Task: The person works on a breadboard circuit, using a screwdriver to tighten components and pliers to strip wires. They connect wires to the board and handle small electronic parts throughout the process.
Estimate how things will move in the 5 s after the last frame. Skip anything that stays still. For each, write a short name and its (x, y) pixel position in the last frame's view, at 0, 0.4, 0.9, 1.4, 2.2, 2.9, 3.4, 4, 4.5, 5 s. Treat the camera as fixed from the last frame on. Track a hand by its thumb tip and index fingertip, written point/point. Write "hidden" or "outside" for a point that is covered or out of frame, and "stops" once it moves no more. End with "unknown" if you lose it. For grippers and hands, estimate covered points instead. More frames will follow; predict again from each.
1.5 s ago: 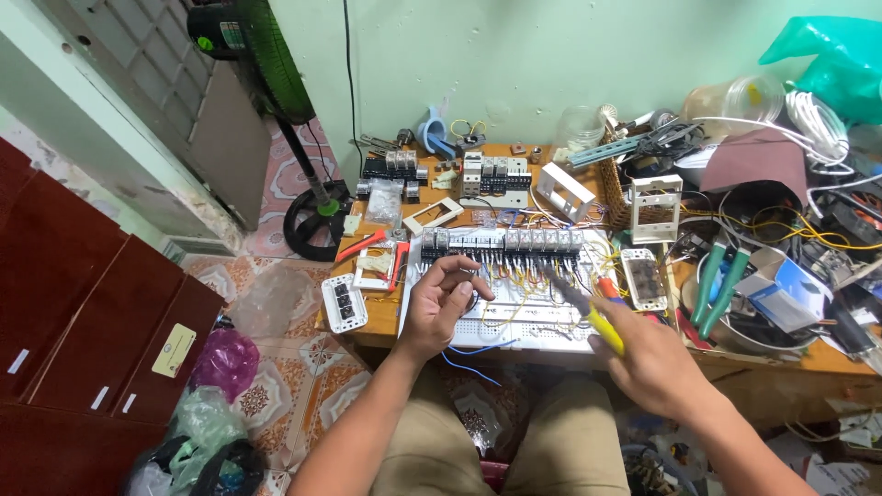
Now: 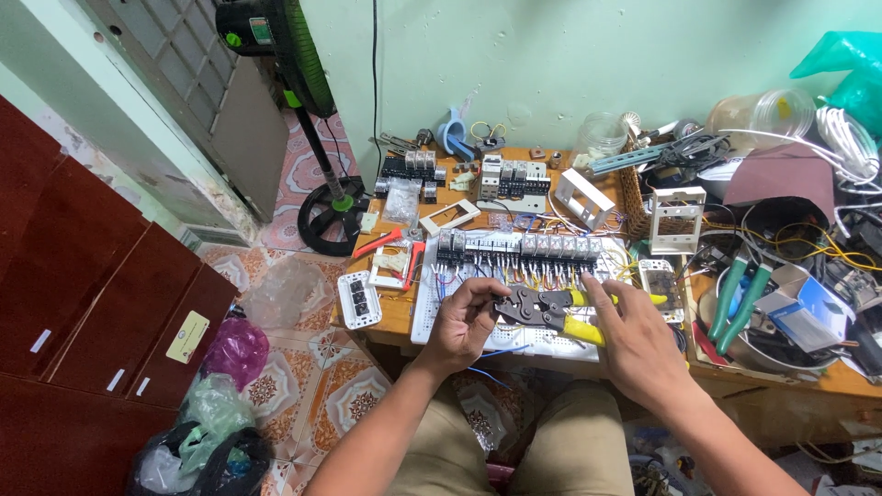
yellow-handled crimping pliers: (565, 311) (562, 316) (563, 320) (546, 315) (549, 322) (630, 336) (812, 272) (774, 265) stops
short black wire with white ferrule: hidden hidden hidden hidden hidden (496, 313) (456, 312) (475, 295) (505, 294) (523, 309)
left hand: (495, 311)/(506, 295) (495, 306)/(507, 293) (497, 308)/(511, 294) (479, 305)/(486, 289) (490, 306)/(498, 288) (492, 313)/(500, 297) (456, 320)/(469, 307) (474, 303)/(472, 289) (501, 303)/(493, 289) (519, 334)/(511, 311)
right hand: (612, 329)/(588, 276) (599, 340)/(588, 294) (592, 352)/(585, 313) (607, 361)/(591, 308) (596, 349)/(603, 340) (642, 379)/(627, 331) (832, 330)/(856, 318) (788, 296)/(823, 301) (536, 351)/(537, 329) (519, 355)/(521, 351)

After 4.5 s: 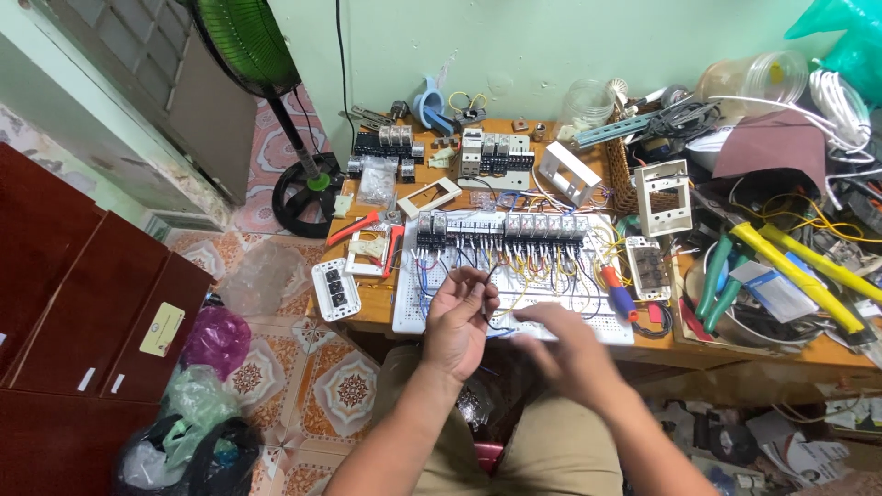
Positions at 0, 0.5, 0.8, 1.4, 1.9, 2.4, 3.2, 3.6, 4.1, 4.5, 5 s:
short black wire with white ferrule: (488, 281) (507, 297) (497, 302) (504, 328) (507, 337) (510, 349) (587, 369) (526, 393) (610, 258) hidden hidden
left hand: (484, 291)/(476, 276) (504, 324)/(495, 299) (502, 311)/(491, 296) (504, 334)/(498, 324) (507, 340)/(505, 340) (512, 354)/(512, 346) (479, 364)/(479, 365) (504, 385)/(503, 382) (438, 354)/(436, 339) (430, 326)/(423, 321) (426, 325)/(419, 329)
right hand: (522, 340)/(523, 317) (504, 345)/(506, 340) (493, 367)/(497, 365) (527, 333)/(521, 334) (525, 337)/(522, 340) (532, 348)/(526, 350) (606, 385)/(599, 387) (560, 402)/(557, 396) (620, 256)/(624, 260) (583, 291)/(586, 285) (611, 348)/(612, 344)

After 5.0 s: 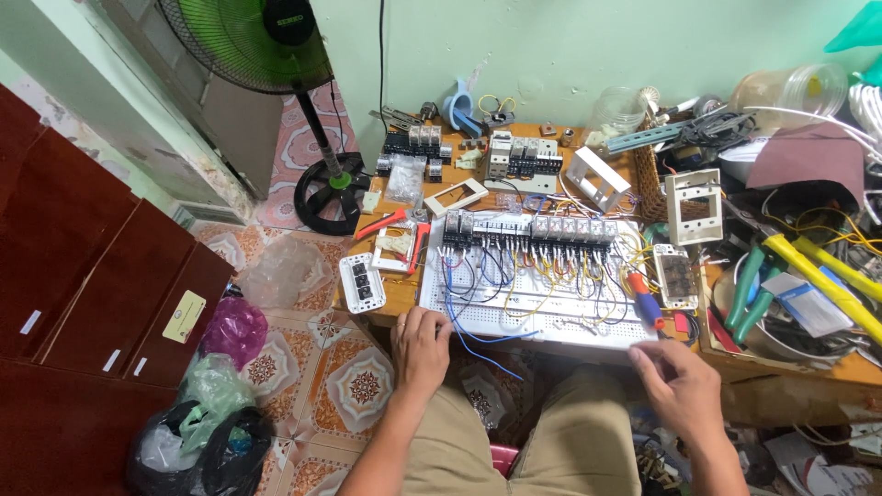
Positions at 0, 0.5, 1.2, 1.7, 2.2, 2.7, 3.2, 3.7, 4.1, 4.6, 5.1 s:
orange and blue screwdriver: (641, 292) (641, 292) (644, 293) (685, 309) (588, 251) (524, 223) (500, 205) (499, 193) (473, 184) (471, 179) (480, 176)
long black wire: (469, 296) (456, 280) (452, 299) (464, 293) (497, 274) stops
left hand: (449, 325)/(442, 328) (419, 305)/(415, 299) (424, 334)/(417, 332) (440, 312)/(434, 300) (491, 262)/(480, 254) (487, 262)/(480, 259) stops
right hand: (636, 356)/(636, 353) (646, 401)/(642, 400) (632, 316)/(652, 293) (691, 314)/(688, 306) (595, 252)/(593, 244) (529, 220)/(531, 216) (496, 216)/(506, 212) (499, 204)/(505, 203) (482, 209)/(479, 200) (470, 183)/(466, 176) (483, 190)/(481, 179)

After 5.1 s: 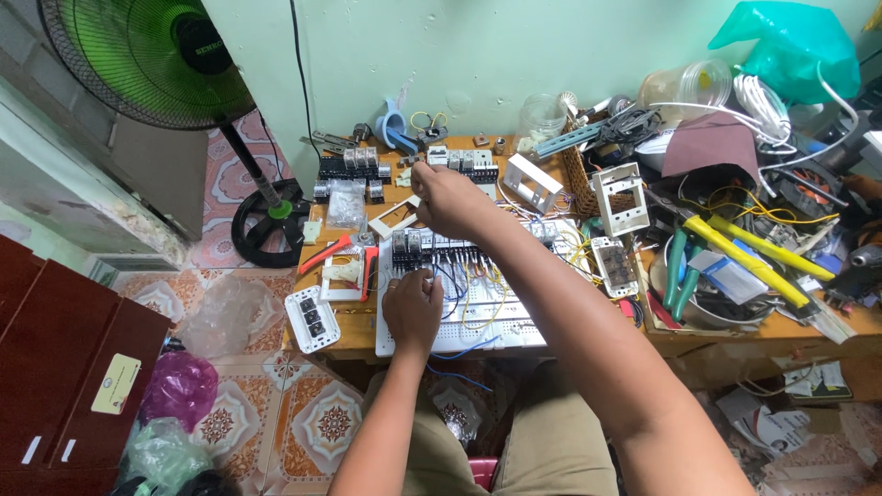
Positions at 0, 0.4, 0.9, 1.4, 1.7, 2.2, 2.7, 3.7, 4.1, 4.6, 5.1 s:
orange and blue screwdriver: (419, 196) (427, 205) (509, 234) (622, 305) (596, 290) (605, 291) stops
white switch plate with grimy back: (615, 266) (615, 266) (615, 266) (615, 266) (615, 266) (615, 266) (615, 266) (615, 266) (615, 266) (612, 257) (626, 233)
short black wire with white ferrule: hidden hidden hidden hidden hidden (575, 296) (522, 379) (519, 457) (503, 459) (485, 462) (468, 464)
left hand: (434, 278)/(429, 276) (432, 281)/(429, 281) (423, 277)/(422, 268) (426, 285)/(423, 278) (444, 334)/(439, 330) (476, 367)/(473, 366) (491, 418)/(488, 421) (513, 458)/(513, 458) (486, 455)/(485, 461) (469, 447)/(466, 453) (471, 443)/(472, 437)
right hand: (424, 208)/(421, 198) (428, 217)/(423, 201) (508, 230)/(515, 232) (611, 311)/(622, 309) (590, 295)/(594, 292) (584, 307)/(580, 304) (561, 355)/(558, 354) (527, 446)/(527, 454) (573, 331)/(577, 307) (618, 267)/(627, 245) (623, 248)/(637, 222)

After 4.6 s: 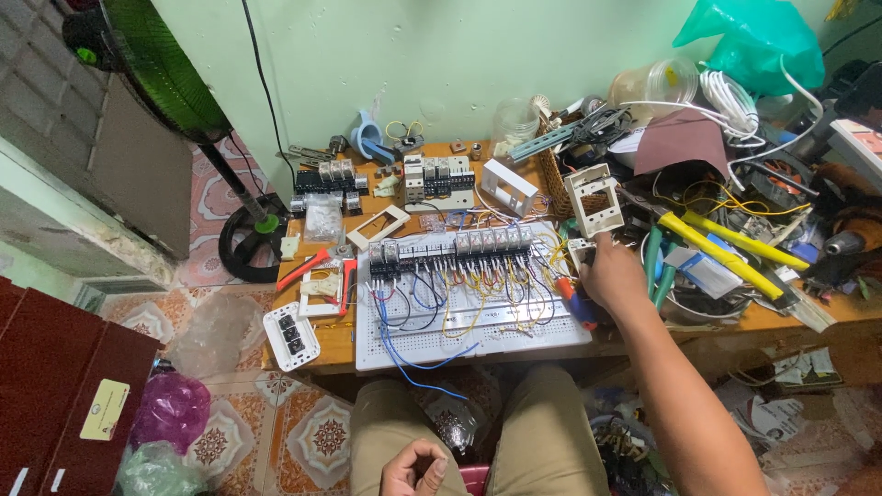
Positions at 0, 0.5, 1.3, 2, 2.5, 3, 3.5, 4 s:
orange and blue screwdriver: (569, 295) (569, 295) (569, 295) (569, 289) (519, 383) (494, 440) (499, 450) (492, 429)
white switch plate with grimy back: (584, 256) (595, 233) (455, 414) (451, 431) (461, 443) (467, 477) (474, 482) (464, 458)
short black wire with white ferrule: (462, 471) (447, 475) (493, 490) hidden hidden hidden hidden hidden
left hand: (447, 457)/(445, 463) (449, 453)/(451, 447) (466, 426)/(437, 372) (452, 434)/(457, 392) (451, 440)/(472, 416) (496, 492)/(486, 412) (498, 490)/(495, 416) (485, 491)/(491, 405)
right hand: (589, 267)/(598, 244) (590, 248)/(603, 222) (505, 376)/(507, 336) (566, 292)/(577, 286) (528, 377)/(516, 347) (492, 430)/(484, 412) (495, 394)/(484, 404) (481, 370)/(475, 382)

